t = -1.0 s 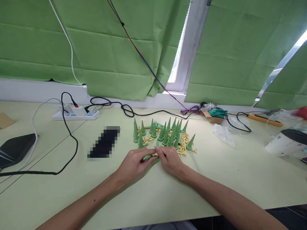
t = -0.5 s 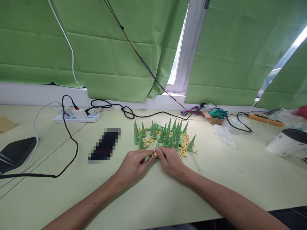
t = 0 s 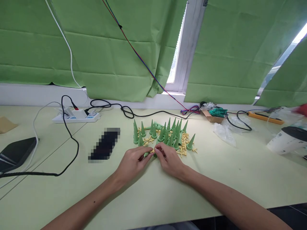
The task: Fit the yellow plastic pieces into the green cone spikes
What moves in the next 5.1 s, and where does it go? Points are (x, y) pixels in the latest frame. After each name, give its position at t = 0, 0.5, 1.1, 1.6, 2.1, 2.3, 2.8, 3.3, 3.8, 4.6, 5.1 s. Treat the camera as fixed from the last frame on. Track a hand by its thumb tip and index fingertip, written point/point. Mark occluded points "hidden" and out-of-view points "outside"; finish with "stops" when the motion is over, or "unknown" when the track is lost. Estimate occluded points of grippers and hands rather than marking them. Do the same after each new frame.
right hand: (156, 150)/(154, 153) (156, 149)/(161, 157) (157, 150)/(154, 153) (156, 149)/(160, 157) (156, 150)/(154, 152) (157, 151)/(156, 154) (156, 150)/(155, 154) (157, 150)/(155, 153) (156, 151)/(160, 157) (156, 150)/(160, 157) (156, 150)/(156, 156)

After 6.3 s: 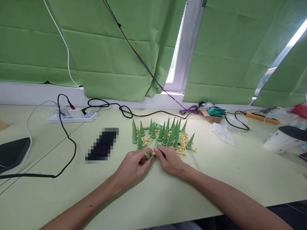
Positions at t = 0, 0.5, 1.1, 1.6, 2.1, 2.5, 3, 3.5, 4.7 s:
green cone spike: (148, 156) (148, 158) (150, 158) (149, 157) (144, 149) (145, 147) (145, 147) (144, 146) (144, 144)
green cone spike: (156, 144) (156, 144) (156, 144) (156, 144) (156, 144) (156, 144) (156, 151) stops
left hand: (151, 157)/(153, 156) (151, 159)/(154, 159) (148, 158)/(153, 159) (150, 158)/(152, 158) (149, 151)/(146, 153) (148, 150)/(143, 157) (146, 150)/(141, 156) (146, 151)/(139, 160) (152, 155)/(143, 165)
right hand: (155, 149)/(160, 158) (156, 150)/(161, 158) (155, 148)/(164, 157) (156, 146)/(166, 155) (158, 146)/(164, 154) (158, 146)/(160, 154) (157, 146)/(158, 149) stops

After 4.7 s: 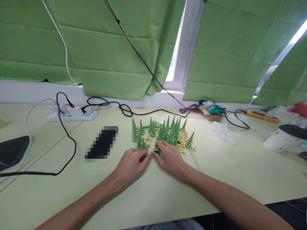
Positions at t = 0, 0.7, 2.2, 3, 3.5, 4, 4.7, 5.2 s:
green cone spike: (157, 148) (153, 146) (151, 152) stops
left hand: (151, 153)/(142, 164) (149, 146)/(144, 159) (153, 156)/(148, 163) (153, 156)/(148, 162) (154, 155)/(152, 155) (152, 155)/(146, 162) (152, 157)/(146, 165) (152, 157)/(146, 166)
right hand: (155, 152)/(156, 149) (152, 155)/(155, 150) (162, 148)/(158, 141) (164, 148)/(158, 143) (160, 149)/(158, 143) (162, 148)/(159, 144) (159, 152)/(157, 145) (161, 150)/(159, 151)

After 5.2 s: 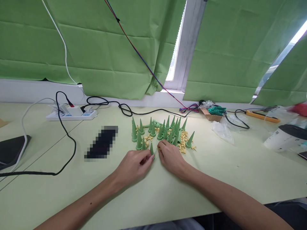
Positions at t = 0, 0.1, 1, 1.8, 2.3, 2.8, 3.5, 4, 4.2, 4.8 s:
small yellow plastic piece: (159, 149) (159, 150) (157, 151) (157, 146) (160, 142) (160, 142) (158, 148) hidden hidden hidden
left hand: (152, 157)/(146, 165) (152, 157)/(146, 165) (150, 153)/(149, 159) (149, 151)/(149, 146) (152, 154)/(153, 152) (152, 154)/(152, 155) (153, 156)/(152, 160) (154, 157)/(151, 163) (155, 157)/(151, 163) (154, 158)/(147, 165)
right hand: (161, 149)/(159, 151) (161, 149)/(159, 151) (161, 149)/(154, 149) (159, 148)/(156, 148) (162, 143)/(159, 143) (161, 143)/(158, 144) (158, 148)/(159, 150) (161, 148)/(162, 150) (159, 146)/(157, 145) (155, 152)/(149, 135)

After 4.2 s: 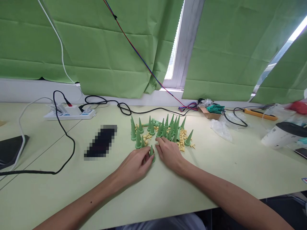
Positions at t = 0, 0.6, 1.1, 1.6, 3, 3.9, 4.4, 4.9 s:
small yellow plastic piece: hidden hidden hidden hidden (159, 146) (155, 151) (156, 152) (156, 154)
left hand: (154, 156)/(150, 161) (153, 156)/(146, 163) (152, 156)/(147, 163) (152, 156)/(147, 163) (151, 152)/(152, 151) (150, 153)/(152, 150) (151, 156)/(154, 154) (153, 158)/(156, 159)
right hand: (158, 145)/(157, 143) (155, 150)/(148, 134) (157, 148)/(148, 139) (156, 148)/(149, 144) (161, 146)/(156, 146) (159, 151)/(155, 151) stops

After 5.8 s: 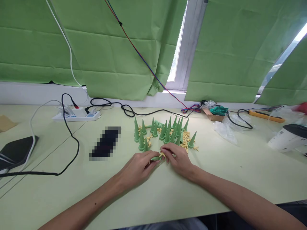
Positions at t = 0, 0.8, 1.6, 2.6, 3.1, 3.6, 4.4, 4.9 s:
right hand: (164, 149)/(161, 153) (163, 149)/(161, 154) (162, 150)/(161, 154) (162, 152)/(170, 160) (161, 151)/(164, 156) (161, 153)/(159, 157) (161, 154)/(166, 162) (161, 153)/(170, 161)

